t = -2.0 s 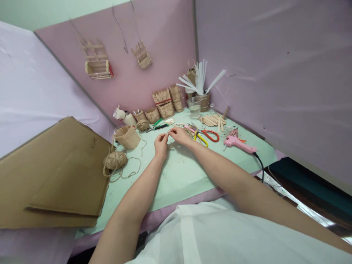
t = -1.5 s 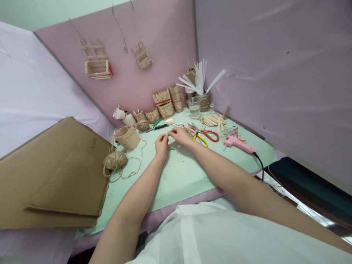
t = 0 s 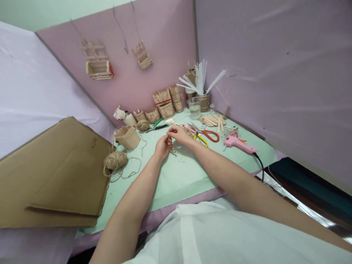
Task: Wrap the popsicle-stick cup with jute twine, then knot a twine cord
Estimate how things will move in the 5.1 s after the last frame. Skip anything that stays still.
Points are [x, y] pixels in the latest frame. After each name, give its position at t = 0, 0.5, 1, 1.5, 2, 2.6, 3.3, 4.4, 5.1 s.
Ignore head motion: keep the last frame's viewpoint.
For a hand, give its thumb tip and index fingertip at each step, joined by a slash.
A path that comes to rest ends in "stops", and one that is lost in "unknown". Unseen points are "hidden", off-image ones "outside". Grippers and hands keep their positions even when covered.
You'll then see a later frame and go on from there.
short jute twine cord: [170, 142] [170, 141] [173, 140] [175, 140] [174, 140] [175, 140] [176, 139] [170, 142] [167, 141]
left hand: [171, 134]/[169, 138] [171, 134]/[170, 138] [172, 135]/[173, 138] [175, 137]/[175, 139] [172, 137]/[174, 140] [175, 136]/[175, 140] [176, 136]/[176, 140] [170, 135]/[171, 142] [162, 130]/[165, 140]
right hand: [169, 133]/[168, 134] [170, 133]/[170, 134] [171, 132]/[172, 133] [173, 128]/[174, 131] [171, 133]/[172, 131] [174, 129]/[175, 130] [175, 129]/[176, 130] [169, 134]/[170, 135] [164, 132]/[168, 138]

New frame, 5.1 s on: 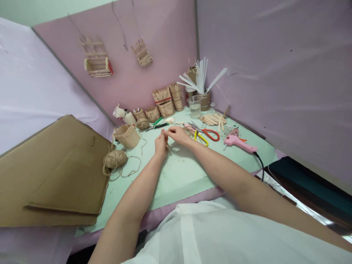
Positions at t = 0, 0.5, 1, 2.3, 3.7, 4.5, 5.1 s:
short jute twine cord: [167, 139] [173, 140] [175, 140] [169, 140] stops
left hand: [162, 129]/[165, 139] [173, 133]/[172, 142] [177, 136]/[175, 144] [167, 130]/[169, 139] [166, 128]/[171, 137] [172, 132]/[169, 137] [171, 133]/[169, 138]
right hand: [164, 131]/[168, 137] [167, 127]/[170, 137] [171, 130]/[172, 135] stops

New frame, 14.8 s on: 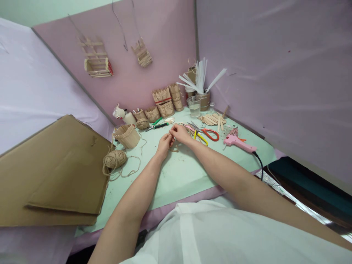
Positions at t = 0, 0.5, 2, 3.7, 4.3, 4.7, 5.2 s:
left hand: [173, 134]/[172, 138] [173, 134]/[173, 139] [179, 137]/[179, 141] unknown
right hand: [171, 131]/[171, 133] [172, 130]/[173, 132] [177, 123]/[178, 125] [168, 128]/[171, 132] [168, 131]/[168, 133] [167, 131]/[165, 133] [167, 135]/[163, 137]

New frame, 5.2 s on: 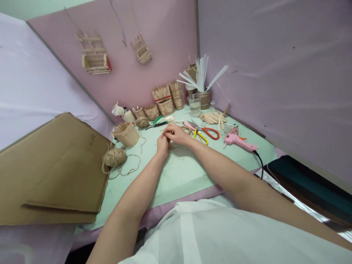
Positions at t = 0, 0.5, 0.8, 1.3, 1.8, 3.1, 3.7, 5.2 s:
left hand: [168, 132]/[168, 136] [168, 133]/[168, 135] [168, 132]/[167, 137] [162, 127]/[165, 138] [159, 127]/[168, 136] unknown
right hand: [167, 133]/[163, 135] [164, 134]/[164, 136] [163, 134]/[166, 137] [164, 131]/[169, 137] [164, 129]/[171, 139] [171, 128]/[171, 133] [171, 130]/[171, 133] [172, 129]/[174, 132]

